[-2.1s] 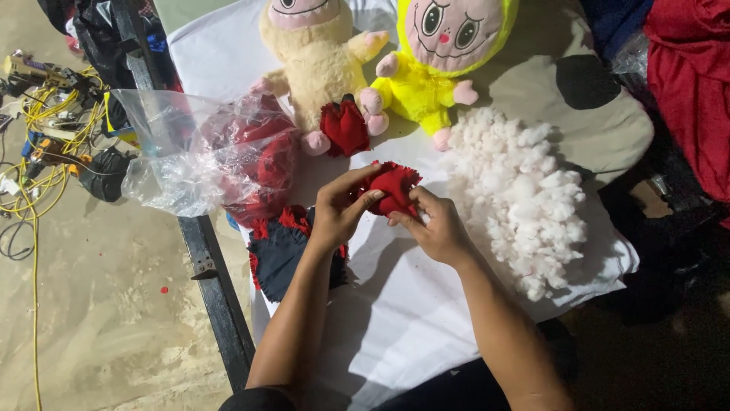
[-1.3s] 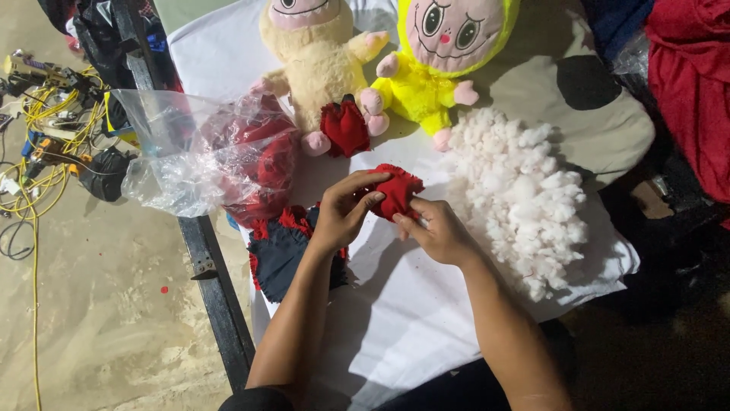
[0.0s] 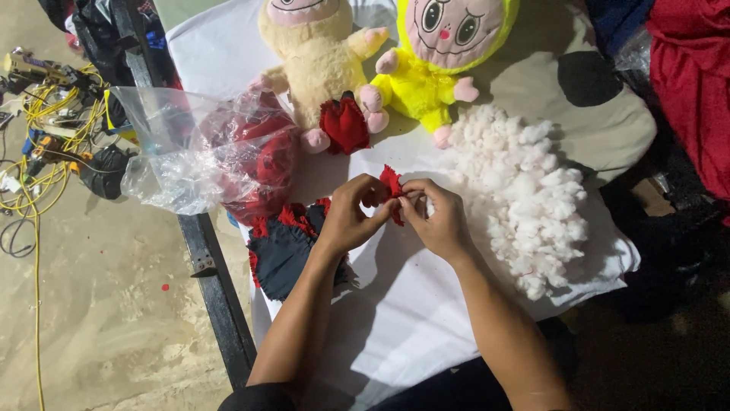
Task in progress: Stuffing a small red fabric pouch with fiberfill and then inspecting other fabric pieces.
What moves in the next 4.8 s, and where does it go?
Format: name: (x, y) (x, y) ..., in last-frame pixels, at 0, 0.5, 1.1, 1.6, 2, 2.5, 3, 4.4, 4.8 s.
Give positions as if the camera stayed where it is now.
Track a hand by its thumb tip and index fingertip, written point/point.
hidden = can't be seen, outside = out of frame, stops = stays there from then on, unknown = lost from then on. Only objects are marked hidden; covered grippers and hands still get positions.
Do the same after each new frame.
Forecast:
small red fabric pouch: (388, 191) (386, 192) (387, 190) (395, 186) (392, 185) (400, 180) (392, 187) (396, 182) (400, 177)
tuft of white fiberfill: hidden (432, 205) (400, 201) (401, 198) (399, 202) (404, 204) (393, 199) hidden hidden
left hand: (399, 204)/(385, 200) (385, 198)/(384, 194) (391, 198)/(390, 191) (398, 203)/(396, 196) (395, 201)/(394, 196) (399, 206)/(398, 201) (392, 197)/(392, 194) (397, 199)/(398, 196) (398, 200)/(399, 197)
right hand: (400, 198)/(400, 192) (432, 205)/(430, 179) (398, 198)/(404, 192) (405, 197)/(408, 194) (399, 202)/(398, 197) (406, 199)/(412, 195) (394, 203)/(397, 200) (402, 199)/(406, 178) (408, 195)/(416, 194)

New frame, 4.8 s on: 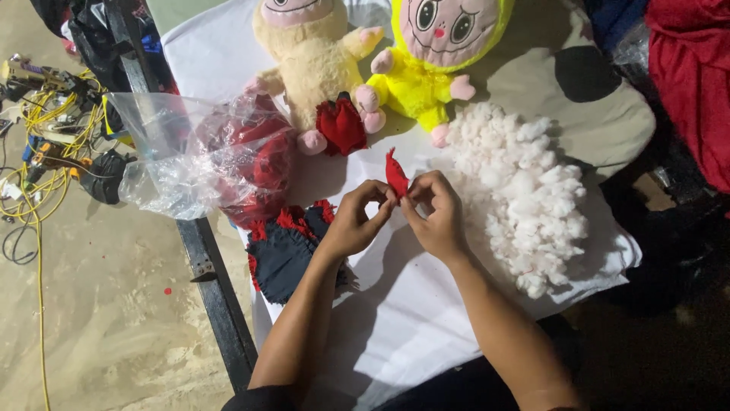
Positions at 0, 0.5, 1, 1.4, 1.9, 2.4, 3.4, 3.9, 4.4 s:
small red fabric pouch: (396, 178) (389, 183) (392, 183) (387, 188) (382, 192) (389, 181) (391, 184) (389, 177) (385, 181)
left hand: (395, 201)/(395, 198) (390, 199)/(391, 197) (386, 190)/(387, 191) (375, 185)/(369, 155) (375, 179)/(370, 156) (383, 192)/(375, 153) (383, 194)/(385, 159) (378, 188)/(373, 149) (384, 197)/(384, 164)
right hand: (405, 196)/(413, 194) (393, 199)/(400, 177) (390, 202)/(397, 188) (405, 191)/(410, 185) (395, 203)/(395, 210) (402, 199)/(405, 193) (398, 206)/(408, 222) (397, 204)/(406, 192) (406, 197)/(406, 195)

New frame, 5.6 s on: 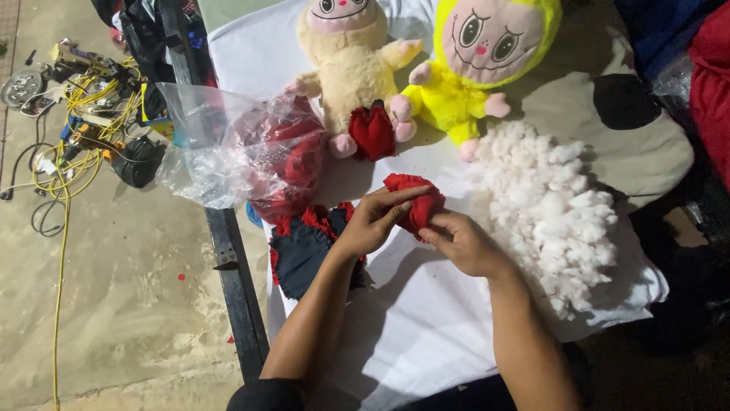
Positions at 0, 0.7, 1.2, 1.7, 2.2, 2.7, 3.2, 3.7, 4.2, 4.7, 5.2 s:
small red fabric pouch: (415, 203) (410, 188) (407, 205) (408, 207) (411, 209) (411, 208) (412, 211) (424, 191) (418, 196) (424, 197) (419, 192)
tuft of white fiberfill: hidden hidden hidden hidden (448, 227) (439, 202) (431, 209) stops
left hand: (409, 204)/(426, 187) (406, 199)/(408, 158) (412, 215)/(421, 176) (403, 197)/(408, 186) (409, 194)/(410, 193) (407, 195)/(412, 189) (422, 202)/(420, 192) (423, 209)/(416, 205) (414, 199)/(409, 200) (426, 210)/(423, 208) (420, 201)/(416, 200)
right hand: (421, 229)/(428, 243) (427, 207)/(431, 200) (429, 215)/(424, 211) (469, 253)/(459, 249) (455, 237)/(452, 227) (439, 205)/(437, 196) (425, 218)/(427, 205) (427, 212)/(438, 203) (427, 202)/(431, 198) (429, 211)/(436, 206) (425, 209)/(422, 204)

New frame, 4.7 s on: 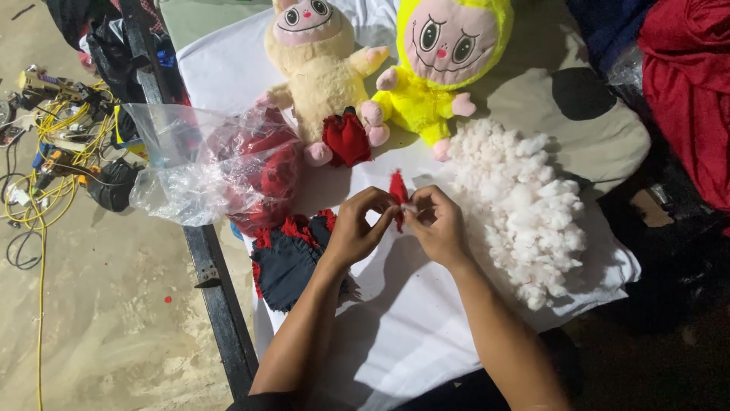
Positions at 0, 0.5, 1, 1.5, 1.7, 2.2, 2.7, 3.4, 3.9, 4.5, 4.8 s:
small red fabric pouch: (398, 196) (392, 192) (397, 191) (393, 199) (390, 196) (388, 197) (394, 199) (385, 202) (386, 208) (391, 214) (385, 217)
left hand: (399, 209)/(397, 207) (393, 201)/(389, 200) (401, 214)/(398, 209) (393, 201)/(388, 201) (397, 201)/(392, 202) (392, 200)/(387, 206) (390, 195)/(381, 178) (391, 204)/(382, 170) (388, 194)/(389, 189) (388, 192)/(388, 194) (387, 194)/(388, 199)
right hand: (405, 211)/(411, 205) (399, 208)/(396, 204) (407, 211)/(413, 200) (412, 207)/(416, 200) (403, 205)/(403, 199) (399, 222)/(389, 207) (408, 213)/(397, 203) (414, 201)/(414, 197) (391, 216)/(397, 207) (388, 229)/(408, 231) (389, 233)/(402, 240)

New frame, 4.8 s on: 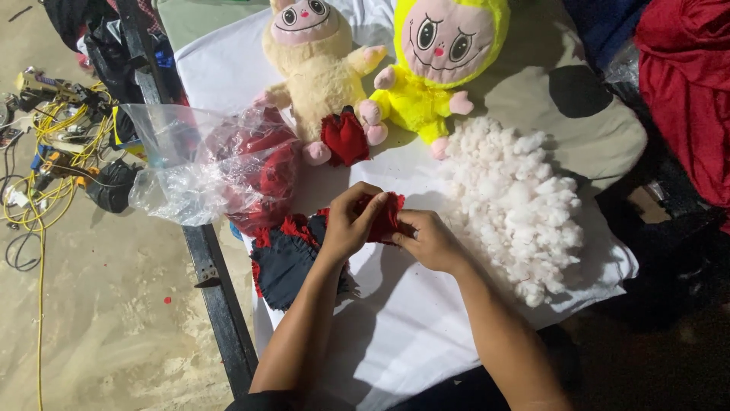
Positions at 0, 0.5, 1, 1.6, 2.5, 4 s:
small red fabric pouch: (383, 217) (387, 195) (390, 200) (389, 199) (380, 213) (379, 214)
left hand: (386, 194)/(387, 198) (375, 192)/(368, 167) (382, 195)/(383, 173) (382, 193)/(379, 168) (371, 196)/(375, 193) (385, 204)/(369, 206)
right hand: (388, 233)/(400, 239) (390, 217)/(403, 224) (392, 224)/(398, 239) (392, 222)/(398, 234) (413, 208)/(410, 196) (408, 198)/(418, 191)

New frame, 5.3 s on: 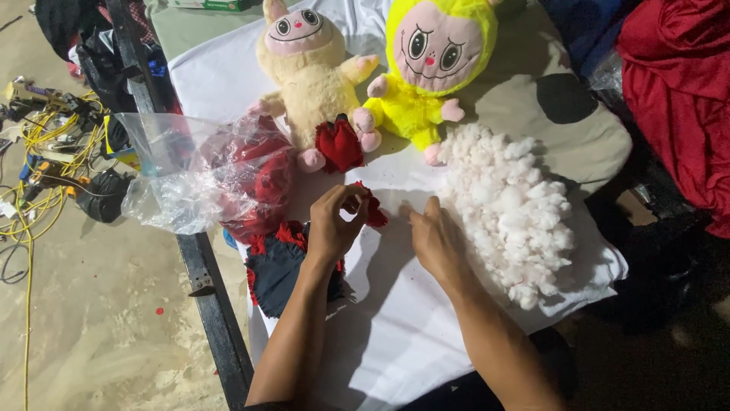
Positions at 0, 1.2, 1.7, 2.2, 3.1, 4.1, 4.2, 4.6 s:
left hand: (364, 204)/(365, 196) (378, 208)/(378, 194) (375, 205)/(375, 193) (364, 196)/(360, 167) (371, 194)/(371, 176) (368, 194)/(363, 168) (368, 194)/(363, 168) (374, 197)/(370, 172)
right hand: (413, 212)/(418, 211) (389, 213)/(384, 192) (388, 233)/(377, 211) (394, 218)/(380, 215) (387, 216)/(404, 229) (384, 219)/(392, 221) (384, 222)/(394, 221) (386, 223)/(390, 232)

